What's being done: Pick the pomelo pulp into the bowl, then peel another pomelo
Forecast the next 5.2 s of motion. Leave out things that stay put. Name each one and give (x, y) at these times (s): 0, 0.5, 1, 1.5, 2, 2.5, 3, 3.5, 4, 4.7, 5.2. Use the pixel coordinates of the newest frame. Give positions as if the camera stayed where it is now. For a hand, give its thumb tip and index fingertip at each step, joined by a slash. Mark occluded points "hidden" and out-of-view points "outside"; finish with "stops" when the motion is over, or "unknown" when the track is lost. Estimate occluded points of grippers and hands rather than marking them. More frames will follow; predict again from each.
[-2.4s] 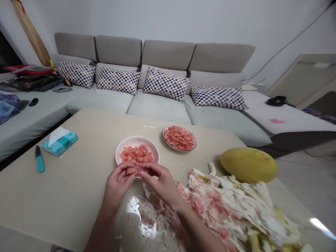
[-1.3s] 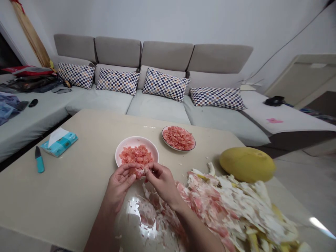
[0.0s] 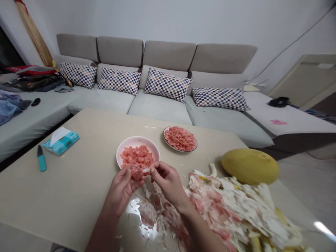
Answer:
pink pomelo segment: (136, 172) (133, 169) (129, 171) (137, 165) (141, 156) (143, 155) (142, 156) (144, 156) (141, 156) (141, 155) (143, 154)
left hand: (132, 169)/(136, 166) (133, 170)/(134, 164) (137, 171)/(133, 166) (139, 165)/(140, 164) (142, 153)/(144, 153) (141, 152)/(142, 153) (142, 152)/(144, 154) (142, 154)/(143, 155) (136, 149)/(137, 151) (139, 152)/(137, 145) (145, 157)/(143, 153)
right hand: (150, 167)/(150, 174) (150, 176)/(148, 177) (149, 182)/(149, 187) (140, 164)/(138, 163) (151, 150)/(149, 158) (146, 156)/(144, 151) (144, 156)/(144, 154) (145, 157)/(144, 156) (145, 156)/(145, 156) (148, 154)/(147, 151) (148, 155)/(146, 151)

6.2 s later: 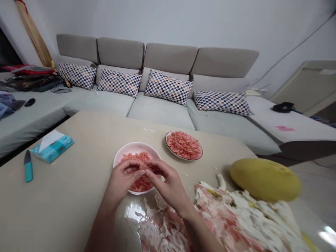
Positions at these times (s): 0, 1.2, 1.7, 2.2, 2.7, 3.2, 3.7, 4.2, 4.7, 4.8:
left hand: (145, 170)/(142, 166) (141, 167)/(140, 162) (138, 164)/(139, 158) (141, 165)/(143, 160) (144, 169)/(141, 165) (141, 168)/(140, 162) (142, 168)/(142, 164) (142, 168)/(141, 163) (139, 168)/(139, 164) (137, 168)/(137, 163)
right hand: (147, 170)/(145, 163) (151, 167)/(150, 164) (155, 162)/(153, 157) (150, 165)/(147, 161) (143, 170)/(143, 165) (147, 168)/(145, 167) (147, 167)/(146, 168) (150, 166)/(150, 166) (150, 165)/(149, 166) (148, 166)/(147, 169)

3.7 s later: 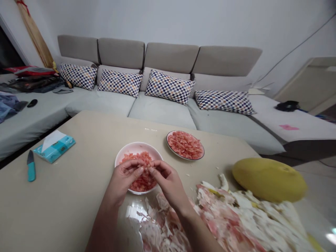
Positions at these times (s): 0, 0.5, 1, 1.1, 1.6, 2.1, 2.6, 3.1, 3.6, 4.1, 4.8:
pink pomelo segment: (145, 168) (146, 169) (144, 170) (142, 170) (141, 169) (139, 168) (142, 168) (143, 170) (140, 170) (139, 170) (142, 169)
left hand: (144, 168)/(143, 164) (143, 167)/(143, 163) (140, 168)/(141, 163) (138, 167)/(139, 162) (140, 166)/(139, 162) (134, 164)/(134, 160) (141, 165)/(141, 162) (145, 168)/(146, 172) (141, 165)/(141, 170) (135, 158)/(144, 162) (142, 165)/(142, 163)

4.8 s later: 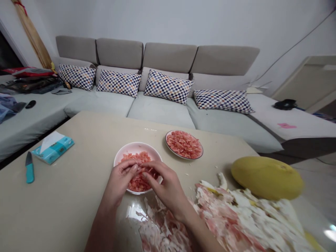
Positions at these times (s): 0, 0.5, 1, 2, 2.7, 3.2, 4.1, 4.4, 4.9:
left hand: (141, 165)/(141, 163) (143, 167)/(142, 167) (141, 167)/(141, 165) (145, 169)/(140, 160) (144, 166)/(145, 162) (146, 170)/(143, 167) (141, 167)/(142, 164) (139, 164)/(143, 162) (144, 169)/(143, 167)
right hand: (146, 173)/(142, 167) (148, 172)/(146, 175) (153, 167)/(153, 171) (150, 184)/(143, 175) (148, 171)/(141, 163) (146, 172)/(142, 167) (152, 165)/(147, 162) (150, 165)/(146, 163) (146, 171)/(144, 169)

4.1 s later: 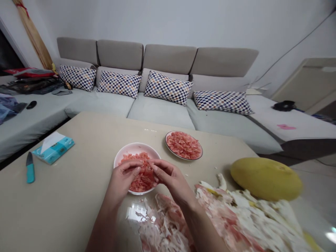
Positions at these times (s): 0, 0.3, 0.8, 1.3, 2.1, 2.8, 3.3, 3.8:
left hand: (141, 167)/(142, 164) (140, 165)/(143, 162) (144, 169)/(143, 168) (138, 164)/(139, 161) (139, 171)/(146, 160) (131, 156)/(142, 153) (134, 148)/(138, 152) (136, 161)/(143, 155)
right hand: (152, 165)/(147, 162) (150, 165)/(146, 164) (146, 171)/(144, 169) (150, 169)/(146, 164) unknown

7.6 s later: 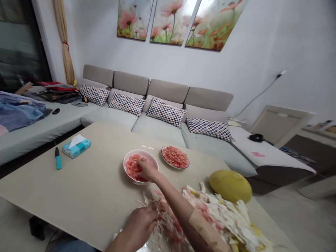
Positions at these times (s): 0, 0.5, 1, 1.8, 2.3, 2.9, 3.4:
whole yellow pomelo: (230, 186) (230, 186) (230, 186) (224, 184) (220, 182) stops
pile of pink membrane scraps: (176, 218) (176, 218) (176, 218) (176, 218) (177, 221) (193, 224) (195, 225)
left hand: (155, 220)/(160, 224) (153, 218)/(155, 224) (150, 210)/(154, 215) (146, 207)/(143, 219) (142, 206)/(135, 194) (181, 214)/(182, 205) (186, 220)/(182, 204)

